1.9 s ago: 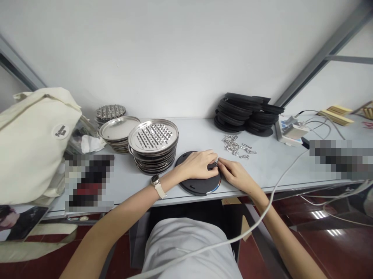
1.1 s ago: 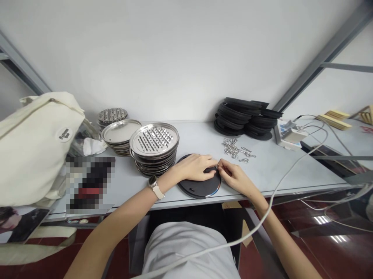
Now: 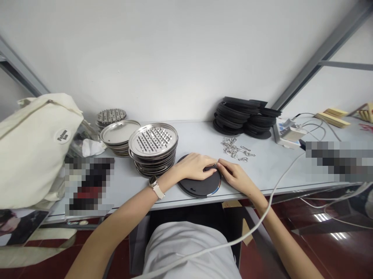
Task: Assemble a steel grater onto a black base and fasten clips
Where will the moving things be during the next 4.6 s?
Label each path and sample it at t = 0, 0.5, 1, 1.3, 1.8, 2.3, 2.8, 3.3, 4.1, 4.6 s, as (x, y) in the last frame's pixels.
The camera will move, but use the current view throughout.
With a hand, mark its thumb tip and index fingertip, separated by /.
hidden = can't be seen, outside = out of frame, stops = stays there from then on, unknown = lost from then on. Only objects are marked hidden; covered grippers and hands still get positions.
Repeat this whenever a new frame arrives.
right hand: (217, 165)/(222, 173) (217, 165)/(219, 173) (217, 165)/(220, 173) (217, 165)/(221, 173) (217, 166)/(221, 173) (217, 165)/(222, 173) (223, 161)/(222, 167) (221, 162)/(222, 167) (218, 165)/(217, 165) (218, 165)/(213, 161)

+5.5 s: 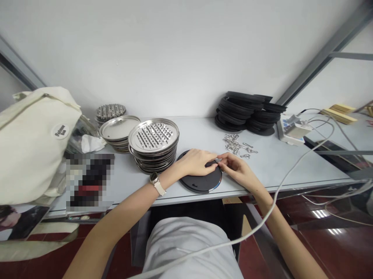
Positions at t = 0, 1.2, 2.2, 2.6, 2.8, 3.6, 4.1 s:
right hand: (219, 163)/(217, 159) (220, 164)/(217, 160) (220, 162)/(218, 159) (219, 160)/(219, 162) (217, 159)/(221, 165) (218, 160)/(222, 168) (219, 160)/(224, 168)

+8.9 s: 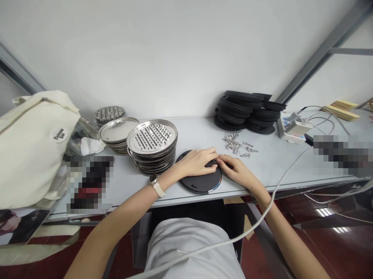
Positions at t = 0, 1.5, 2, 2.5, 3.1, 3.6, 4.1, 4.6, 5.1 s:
right hand: (217, 161)/(218, 168) (218, 161)/(221, 170) (218, 162)/(221, 170) (217, 161)/(222, 170) (217, 160)/(222, 169) (218, 160)/(219, 168) (217, 162)/(224, 170) (218, 159)/(222, 168) (224, 155)/(224, 160)

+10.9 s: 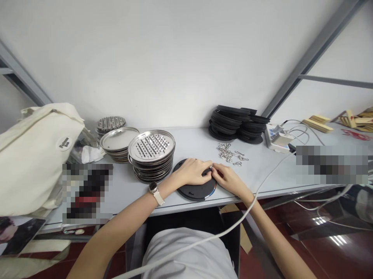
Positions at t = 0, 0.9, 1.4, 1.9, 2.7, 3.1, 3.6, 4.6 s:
right hand: (211, 170)/(215, 176) (213, 168)/(216, 174) (212, 169)/(215, 176) (212, 169)/(211, 175) (212, 169)/(214, 176) (213, 169)/(215, 173) (213, 168)/(210, 169) (213, 173)/(212, 171)

